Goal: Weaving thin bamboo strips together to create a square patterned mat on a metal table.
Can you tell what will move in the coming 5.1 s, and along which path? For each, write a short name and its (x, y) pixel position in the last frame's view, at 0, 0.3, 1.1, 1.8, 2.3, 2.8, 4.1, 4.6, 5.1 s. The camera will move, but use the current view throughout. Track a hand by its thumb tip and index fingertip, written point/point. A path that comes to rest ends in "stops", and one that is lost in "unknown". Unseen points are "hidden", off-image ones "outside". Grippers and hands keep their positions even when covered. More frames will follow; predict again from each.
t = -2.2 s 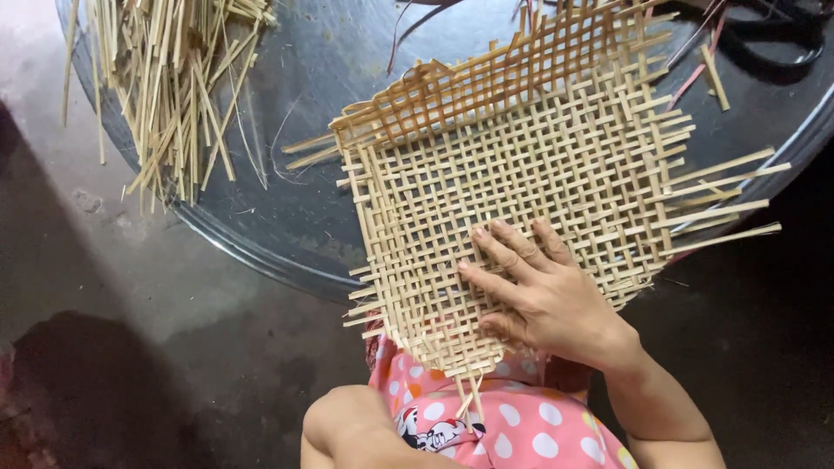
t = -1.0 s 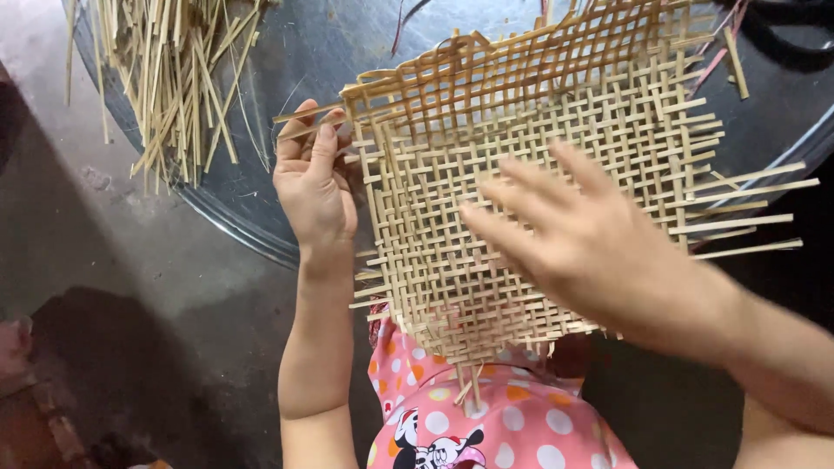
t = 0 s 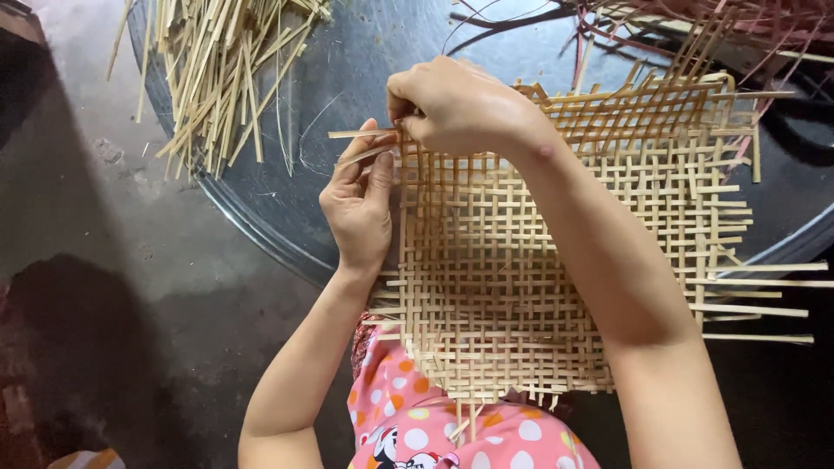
woven bamboo mat: (554, 234) (555, 242) (580, 248) (572, 250) (572, 254) (580, 254) (570, 246) stops
left hand: (389, 157)/(391, 139) (379, 157)/(386, 134) (400, 144)/(407, 141) (434, 152)/(415, 121) (432, 154)/(410, 129) (435, 164)/(425, 156) (398, 187)/(397, 191) (404, 179)/(402, 176) (402, 185)/(392, 181)
right hand: (415, 117)/(405, 128) (416, 117)/(406, 128) (425, 97)/(405, 113) (429, 90)/(411, 103) (431, 89)/(409, 98) (437, 90)/(404, 95) (406, 139)/(408, 138) (409, 134)/(414, 141) (396, 140)/(414, 137)

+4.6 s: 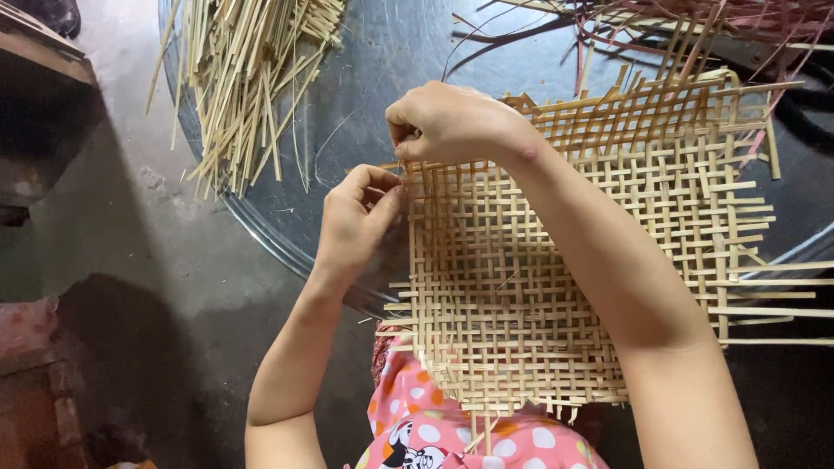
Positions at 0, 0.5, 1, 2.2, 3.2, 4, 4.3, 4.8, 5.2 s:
left hand: (402, 190)/(400, 188) (399, 196)/(391, 193) (395, 197)/(393, 204) (394, 199)/(396, 194) (406, 195)/(406, 190) (370, 184)/(385, 164) (382, 193)/(390, 165) (368, 194)/(350, 154) (372, 185)/(380, 171)
right hand: (405, 148)/(411, 154) (393, 155)/(410, 151) (404, 150)/(407, 151) (406, 153)/(408, 153) (402, 155)/(401, 158) (401, 159)/(401, 163) (406, 158)/(403, 163) (392, 130)/(390, 120) unknown

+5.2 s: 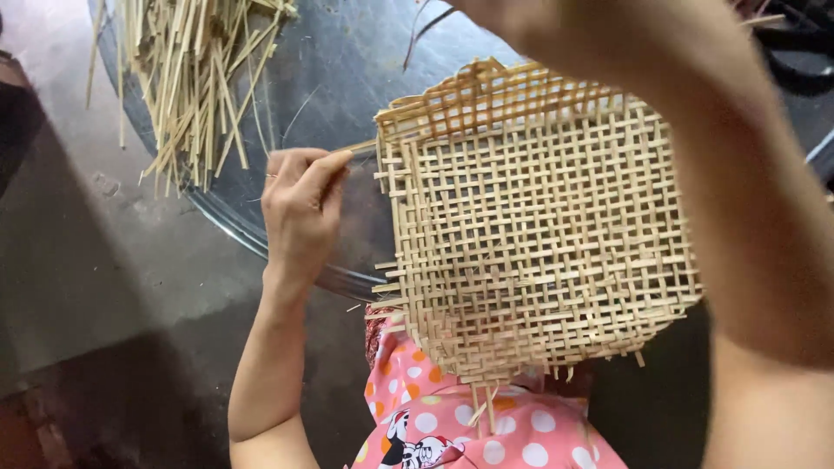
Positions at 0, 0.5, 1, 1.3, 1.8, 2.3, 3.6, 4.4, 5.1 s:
woven bamboo mat: (541, 208) (546, 215) (553, 207) (552, 209) (546, 213) (536, 211) (552, 223) stops
left hand: (343, 168)/(349, 152) (373, 160)/(368, 157) (382, 161)/(376, 150) (388, 167)/(373, 132) (387, 165)/(376, 131) (389, 142)/(387, 127) (365, 155)/(370, 148) (378, 165)/(379, 177) (376, 170)/(379, 180)

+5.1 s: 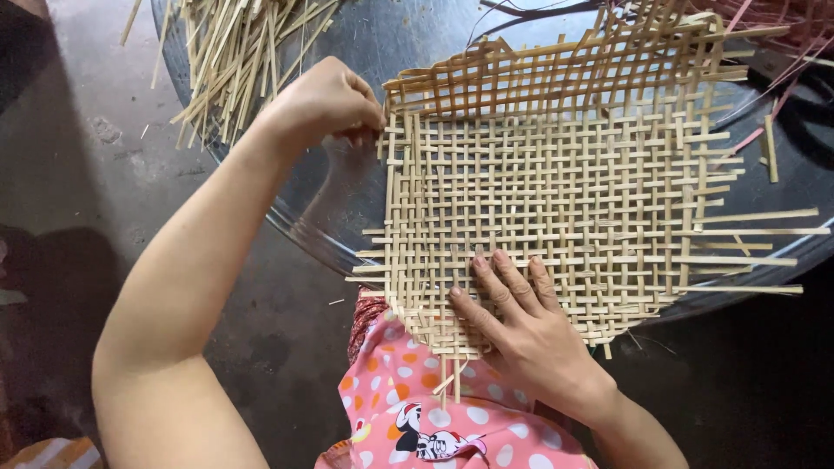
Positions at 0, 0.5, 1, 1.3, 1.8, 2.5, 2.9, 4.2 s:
woven bamboo mat: (538, 195) (541, 196) (539, 192) (540, 193) (536, 195) (533, 196) (534, 195) (521, 178)
left hand: (378, 126)/(379, 135) (372, 128)/(370, 137) (375, 114)/(369, 128) (370, 103)/(368, 105) (378, 108)/(380, 98) (380, 111)/(378, 102) (363, 92)/(371, 82) (244, 298)/(244, 296)
right hand: (477, 333)/(454, 294) (481, 336)/(453, 296) (484, 338)/(453, 297) (482, 336)/(452, 296) (483, 336)/(452, 297) (480, 339)/(449, 298) (481, 338)/(449, 298) (571, 280)/(579, 248)

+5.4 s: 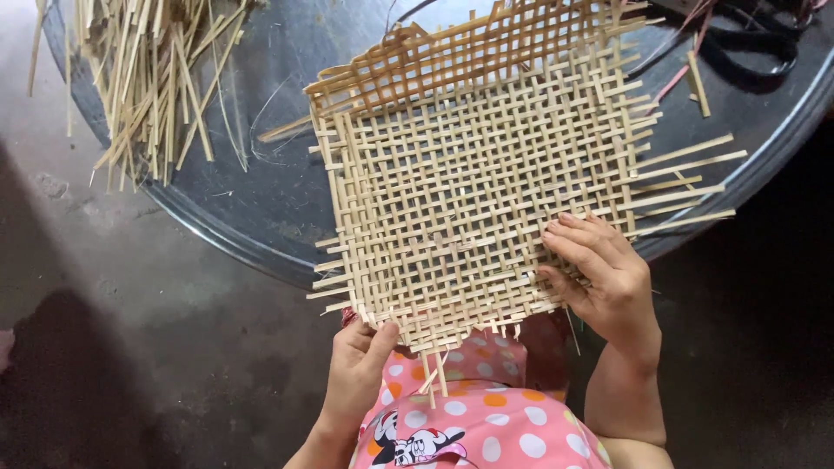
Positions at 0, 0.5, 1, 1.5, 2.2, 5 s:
woven bamboo mat: (476, 176) (445, 156) (449, 105) (447, 109) (452, 118) (436, 142)
left hand: (395, 321)/(381, 355) (376, 303)/(370, 326) (362, 279)/(357, 300) (360, 257)/(368, 233) (334, 282)/(332, 250) (403, 314)/(427, 291)
right hand: (542, 267)/(545, 239) (646, 289)/(662, 268) (588, 208)/(595, 177) (578, 203)/(582, 184) (589, 192)/(593, 157) (530, 250)/(535, 242)

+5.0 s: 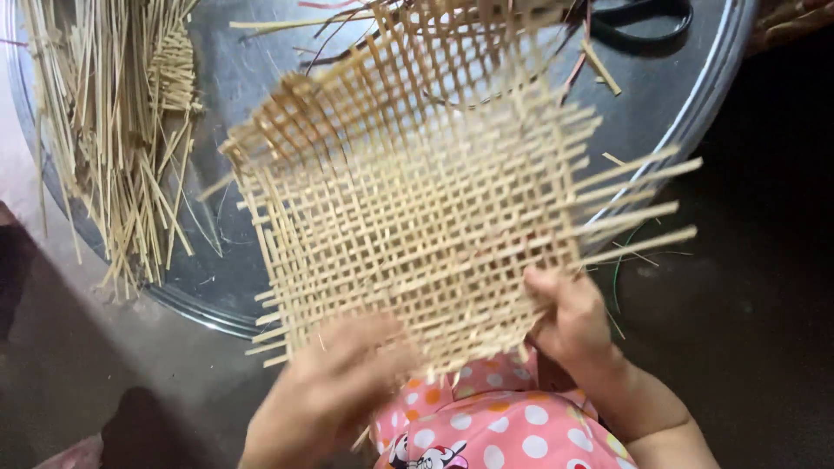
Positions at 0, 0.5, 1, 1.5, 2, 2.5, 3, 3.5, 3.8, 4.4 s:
woven bamboo mat: (410, 208) (390, 264) (373, 219) (355, 208) (322, 220) (325, 217) (325, 216) (312, 226) (307, 224) (307, 219)
left hand: (396, 399)/(417, 370) (399, 338)/(413, 272) (385, 334)/(418, 291) (312, 368)/(364, 322) (414, 336)/(405, 273) (411, 332)/(409, 276) (433, 214)/(435, 219) (428, 193)/(433, 195) (437, 208)/(450, 196) (381, 158)/(390, 153)
right hand: (532, 283)/(534, 274) (558, 379)/(533, 367) (615, 200)/(614, 161) (535, 207)/(554, 174) (518, 243)/(527, 209) (514, 258)/(514, 221) (510, 254)/(510, 225) (514, 255)/(514, 225) (520, 224)/(512, 193) (528, 208)/(517, 192)

